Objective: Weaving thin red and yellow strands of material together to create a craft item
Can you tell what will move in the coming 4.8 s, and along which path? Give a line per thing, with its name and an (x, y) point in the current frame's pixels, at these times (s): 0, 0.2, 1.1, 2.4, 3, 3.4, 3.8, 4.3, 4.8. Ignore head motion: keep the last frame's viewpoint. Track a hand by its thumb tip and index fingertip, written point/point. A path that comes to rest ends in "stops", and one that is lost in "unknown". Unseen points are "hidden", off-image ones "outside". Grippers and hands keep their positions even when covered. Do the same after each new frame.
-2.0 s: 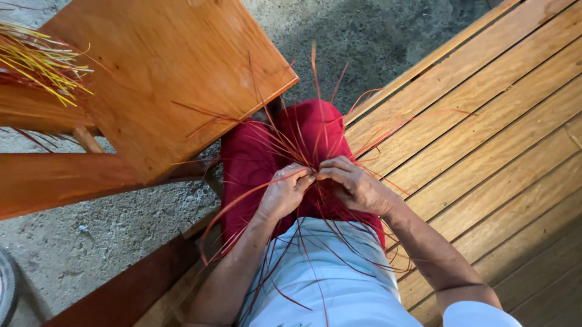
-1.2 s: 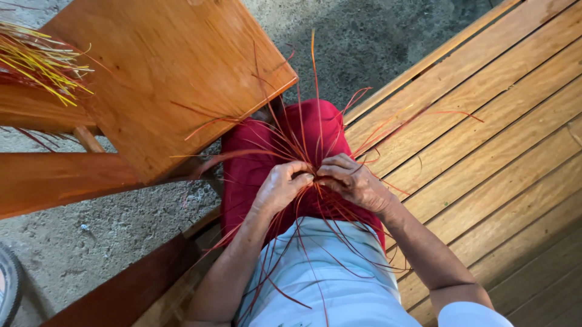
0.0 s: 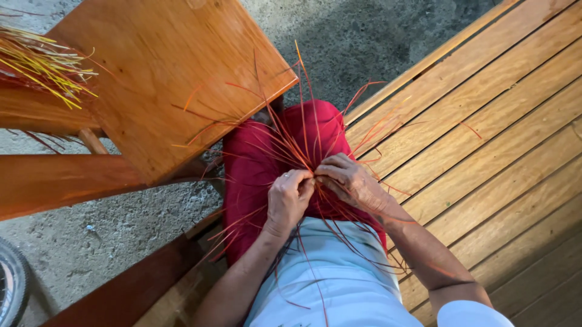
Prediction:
right hand: (321, 178)/(315, 174) (318, 178)/(313, 173) (318, 177)/(319, 177) (322, 183)/(312, 174) (322, 182)/(319, 175) (325, 184)/(319, 179) (335, 189)/(320, 185) (321, 177)/(316, 174) (318, 178)/(317, 176)

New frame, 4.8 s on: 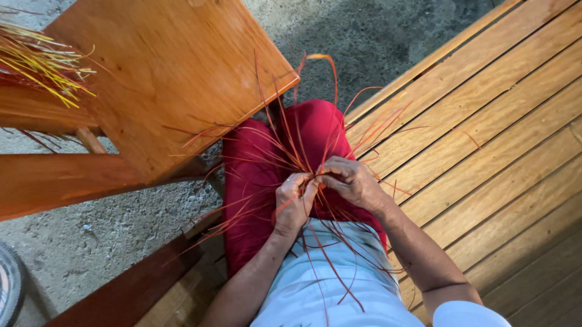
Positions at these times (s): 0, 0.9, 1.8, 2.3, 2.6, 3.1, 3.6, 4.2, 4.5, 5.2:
red woven strand craft piece: (316, 177) (315, 177) (320, 178) (321, 179) (320, 180) (326, 171) (326, 167) (322, 160) (325, 160) (326, 164)
left hand: (318, 180)/(316, 180) (322, 186)/(318, 183) (314, 182)/(315, 182) (316, 189)/(315, 182) (317, 186)/(313, 182) (319, 179)/(320, 174) (322, 173)/(318, 168) (321, 169)/(320, 165) (323, 168)/(321, 164) (290, 172)/(290, 166)
right hand: (320, 180)/(318, 177) (321, 178)/(319, 175) (317, 214)/(315, 210) (325, 210)/(314, 202) (333, 182)/(325, 176) (333, 177)/(328, 163) (334, 174)/(335, 164) (328, 168)/(322, 159) (326, 168)/(323, 165) (330, 161)/(326, 161)

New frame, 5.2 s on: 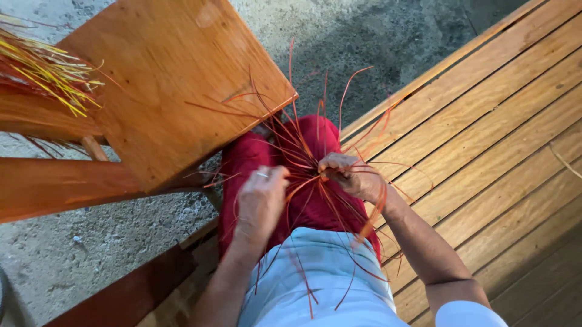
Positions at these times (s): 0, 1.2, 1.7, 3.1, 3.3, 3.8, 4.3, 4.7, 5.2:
left hand: (286, 181)/(286, 175) (323, 181)/(318, 176) (322, 178)/(319, 176) (319, 178)/(318, 176) (319, 176)/(320, 175) (319, 178)/(320, 177) (321, 177)/(322, 177) (321, 179)/(321, 176) (320, 177)/(318, 173)
right hand: (325, 170)/(321, 170) (323, 173)/(322, 174) (325, 185)/(319, 179) (327, 177)/(322, 170) (325, 173)/(321, 167) (324, 176)/(322, 168) (328, 179)/(325, 170) (333, 183)/(324, 177) (333, 182)/(321, 173)

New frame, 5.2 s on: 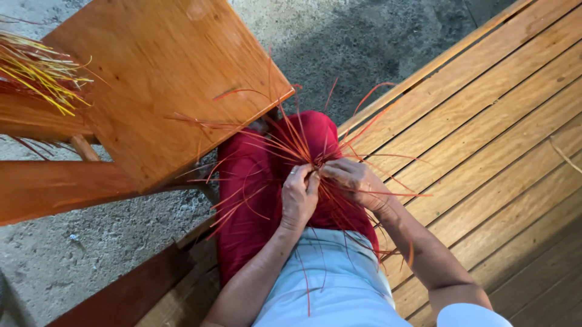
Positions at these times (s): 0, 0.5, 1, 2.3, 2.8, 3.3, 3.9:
right hand: (331, 181)/(318, 172) (326, 167)/(323, 165) (324, 172)/(320, 172) (330, 178)/(319, 172) (328, 177)/(318, 172) (324, 176)/(318, 172) (307, 218)/(309, 218)

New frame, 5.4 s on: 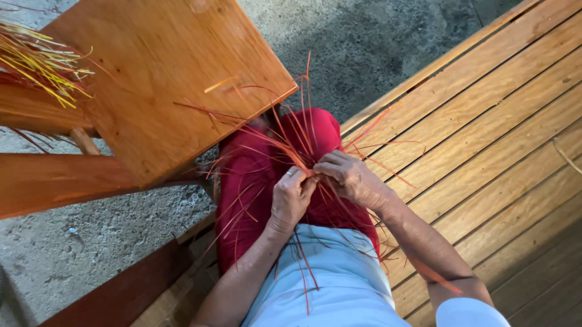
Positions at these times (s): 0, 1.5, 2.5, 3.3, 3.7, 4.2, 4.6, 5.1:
right hand: (319, 176)/(316, 173) (333, 187)/(319, 181) (324, 188)/(318, 185) (323, 175)/(320, 173) (324, 180)/(320, 174) (326, 189)/(317, 184) (329, 186)/(319, 182) (320, 176)/(311, 169)

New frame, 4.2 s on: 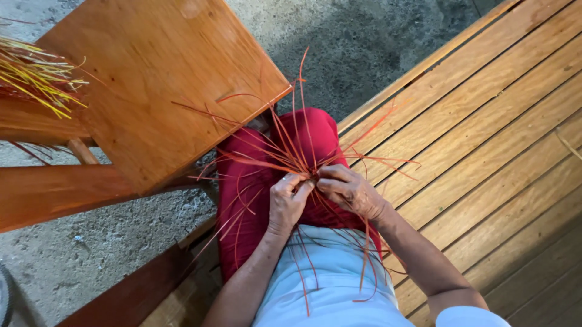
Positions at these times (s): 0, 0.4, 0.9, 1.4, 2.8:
right hand: (325, 189)/(316, 185) (328, 187)/(318, 183) (318, 177)/(310, 170) (322, 177)/(314, 170) (325, 181)/(316, 176)

